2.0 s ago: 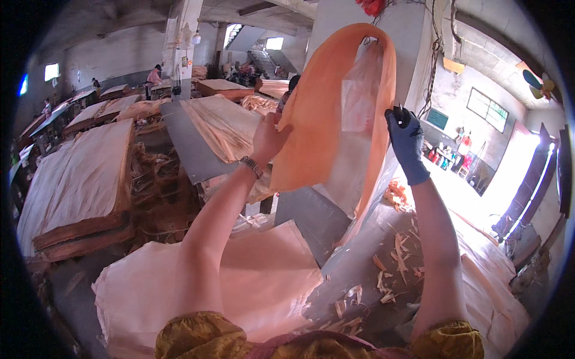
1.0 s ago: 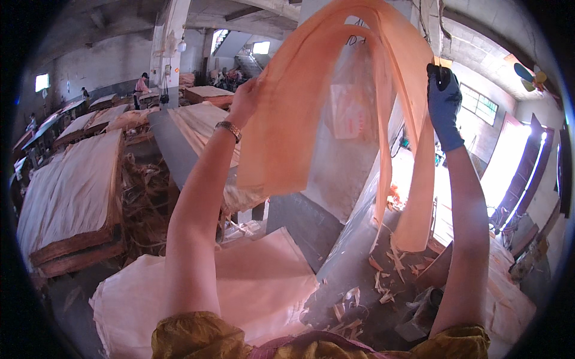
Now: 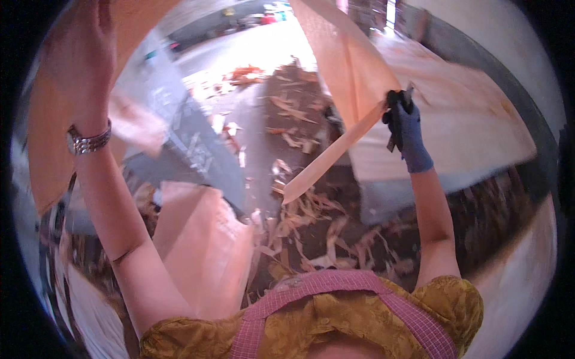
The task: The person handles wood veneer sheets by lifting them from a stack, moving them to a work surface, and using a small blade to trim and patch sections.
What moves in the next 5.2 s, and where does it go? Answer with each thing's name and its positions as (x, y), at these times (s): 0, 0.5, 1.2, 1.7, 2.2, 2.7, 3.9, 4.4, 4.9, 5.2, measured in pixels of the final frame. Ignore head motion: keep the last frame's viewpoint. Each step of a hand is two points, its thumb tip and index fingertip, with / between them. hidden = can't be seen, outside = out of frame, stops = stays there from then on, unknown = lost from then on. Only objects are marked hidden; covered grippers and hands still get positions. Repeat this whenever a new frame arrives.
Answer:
long orange veneer strip: (319, 22) (493, 117) (499, 120) (470, 149) (466, 158) (466, 155) (466, 150) (469, 155) (477, 156) (482, 156)
small metal blade: (406, 96) (515, 184) (518, 137) (485, 161) (498, 158) (500, 154) (481, 138) (486, 147) (486, 152) (492, 150)
left hand: outside (467, 63)/(464, 60) (463, 102)/(463, 101) (436, 146)/(433, 143) (459, 165)/(455, 173) (454, 163)/(454, 168) (472, 160)/(469, 162) (477, 166)/(475, 168) (484, 154)/(480, 144) (482, 154)/(476, 143)
right hand: (392, 95)/(388, 100) (511, 184)/(512, 181) (518, 138)/(518, 133) (488, 160)/(486, 153) (499, 161)/(497, 153) (499, 154)/(498, 149) (483, 141)/(480, 134) (487, 148)/(485, 141) (487, 153)/(485, 146) (492, 151)/(491, 143)

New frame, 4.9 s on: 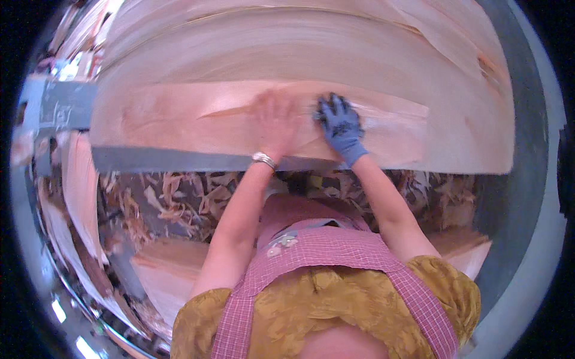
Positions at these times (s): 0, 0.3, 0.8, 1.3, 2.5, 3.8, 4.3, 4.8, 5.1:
long orange veneer strip: (270, 118) (295, 120) (297, 124) (299, 124) (220, 116) (209, 116) stops
small metal blade: (319, 115) (350, 117) (416, 160) (381, 138) (338, 99) (235, 101) (193, 87) (205, 108) (231, 141)
right hand: (323, 119)/(323, 100) (350, 119)/(355, 102) (413, 156)/(421, 158) (383, 138)/(395, 123) (333, 96)/(333, 82) (235, 105)/(233, 89) (198, 97)/(205, 91) (212, 116)/(212, 105) (241, 151)/(239, 139)

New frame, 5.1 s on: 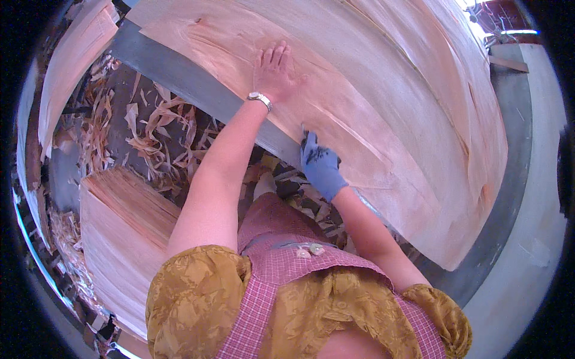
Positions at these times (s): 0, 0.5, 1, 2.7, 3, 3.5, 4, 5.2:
long orange veneer strip: (301, 103) (301, 103) (301, 103) (416, 146) (363, 87) (331, 66) (318, 86) (79, 5)
small metal blade: (305, 136) (317, 70) (367, 118) (453, 185) (413, 173) (400, 172) (404, 182) (167, 71)
left hand: (305, 76)/(290, 46) (310, 83)/(290, 41) (334, 102)/(327, 62) (404, 179)/(406, 157) (388, 169)/(389, 157) (268, 61)/(298, 38) (260, 55)/(272, 43) unknown
right hand: (309, 153)/(313, 140) (326, 83)/(328, 78) (374, 128)/(376, 123) (451, 188)/(451, 189) (405, 178)/(402, 180) (391, 173)/(389, 170) (398, 178)/(401, 175) (167, 78)/(167, 69)

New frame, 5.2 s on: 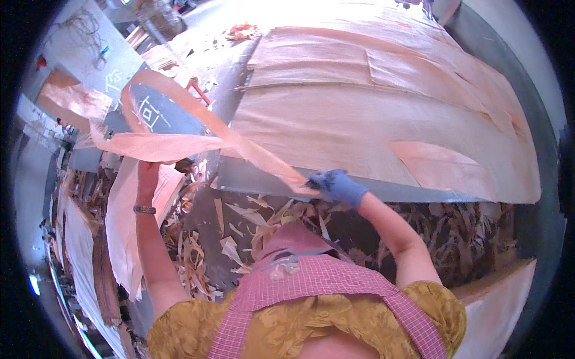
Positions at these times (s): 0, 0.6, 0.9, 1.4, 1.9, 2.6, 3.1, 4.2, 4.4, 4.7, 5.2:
small metal blade: (311, 183) (251, 158) (216, 89) (168, 31) (183, 85) (340, 150) (409, 200) (427, 197) (433, 179) (421, 153) (420, 163)
white paper tape strip: hidden (199, 35) (202, 29) (216, 76) (197, 92) (309, 195) (390, 188) (413, 199) (415, 203) (410, 180) (412, 200)
left hand: (154, 159)/(154, 150) (154, 119)/(150, 117) (182, 42)/(187, 43) (211, 111)/(216, 112) (193, 132)/(199, 134) (336, 144)/(335, 147) (404, 165)/(398, 164) (400, 191)/(413, 178) (408, 184)/(417, 163) (407, 177)/(410, 156) (404, 163)/(408, 151)
right hand: (315, 187)/(309, 182) (256, 159)/(254, 156) (220, 94)/(217, 90) (162, 45)/(170, 42) (184, 92)/(184, 93) (329, 152)/(342, 131) (401, 198)/(398, 198) (422, 202)/(421, 200) (426, 183)/(424, 181) (417, 157)/(415, 158) (417, 167)/(420, 171)

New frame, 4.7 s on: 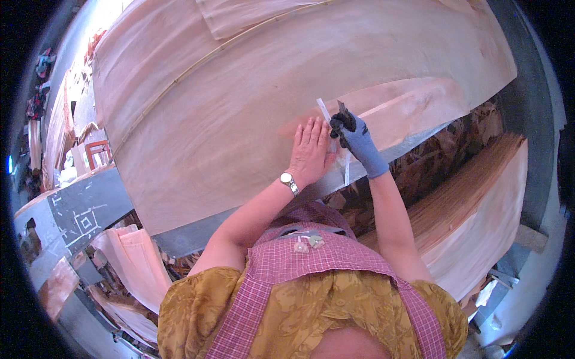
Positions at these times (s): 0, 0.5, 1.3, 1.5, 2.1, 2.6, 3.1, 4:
small metal blade: (343, 110) (347, 119) (447, 104) (431, 82) (436, 79) (428, 89) (457, 95) (475, 132)
white paper tape strip: (340, 148) (351, 173) (439, 109) (438, 121) (443, 120) (445, 129) hidden hidden
left hand: (333, 154)/(326, 124) (322, 133)/(322, 113) (424, 123)/(422, 90) (426, 119)/(421, 88) (425, 117)/(418, 89) (424, 108)/(424, 85) (463, 116)/(461, 100) (440, 70)/(437, 53)
right hand: (338, 122)/(335, 121) (345, 128)/(351, 129) (443, 112)/(439, 104) (430, 90)/(426, 90) (433, 87)/(429, 87) (433, 98)/(433, 97) (458, 102)/(459, 95) (478, 137)/(476, 128)

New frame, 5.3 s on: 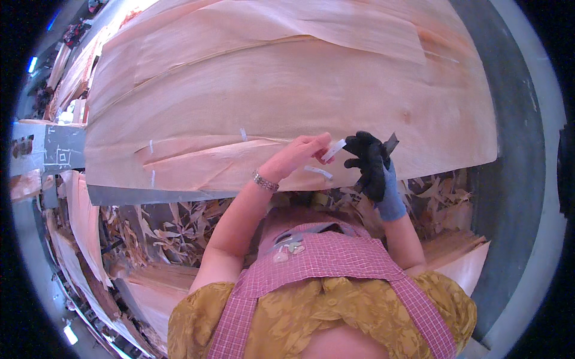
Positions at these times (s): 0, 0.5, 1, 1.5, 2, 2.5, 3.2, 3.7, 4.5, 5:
small metal blade: (390, 144) (395, 132) (308, 129) (228, 168) (338, 100) (344, 110) (353, 109) (383, 91) (403, 109) (401, 107)
curved veneer patch: (229, 163) (229, 163) (229, 163) (229, 163) (238, 177) (245, 177) hidden hidden hidden hidden
white paper tape strip: (334, 150) (337, 136) (302, 124) (214, 183) (197, 164) (179, 175) (176, 193) (182, 187) (192, 207) (189, 204)
large pale veneer sheet: (283, 72) (283, 72) (283, 72) (283, 72) (232, 72) (234, 66) (246, 32) (247, 30) (263, 34) (283, 45)
rectangular pink veneer strip: (279, 27) (279, 27) (279, 27) (279, 27) (279, 27) (207, 20) outside (227, 4) (256, 15) (284, 11)
left hand: (325, 139)/(329, 153) (311, 129)/(310, 144) (293, 113)/(296, 116) (241, 78)/(222, 69) (203, 104)/(185, 93) (193, 117)/(176, 105) (186, 130)/(168, 123) (187, 127)/(164, 123) (191, 142)/(166, 140) (199, 133)/(184, 118)
right hand: (376, 144)/(360, 136) (385, 131)/(375, 124) (303, 135)/(307, 116) (224, 192)/(232, 169) (337, 99)/(343, 86) (343, 113)/(347, 96) (353, 107)/(354, 91) (381, 88)/(387, 75) (403, 107)/(411, 94) (399, 107)/(403, 96)

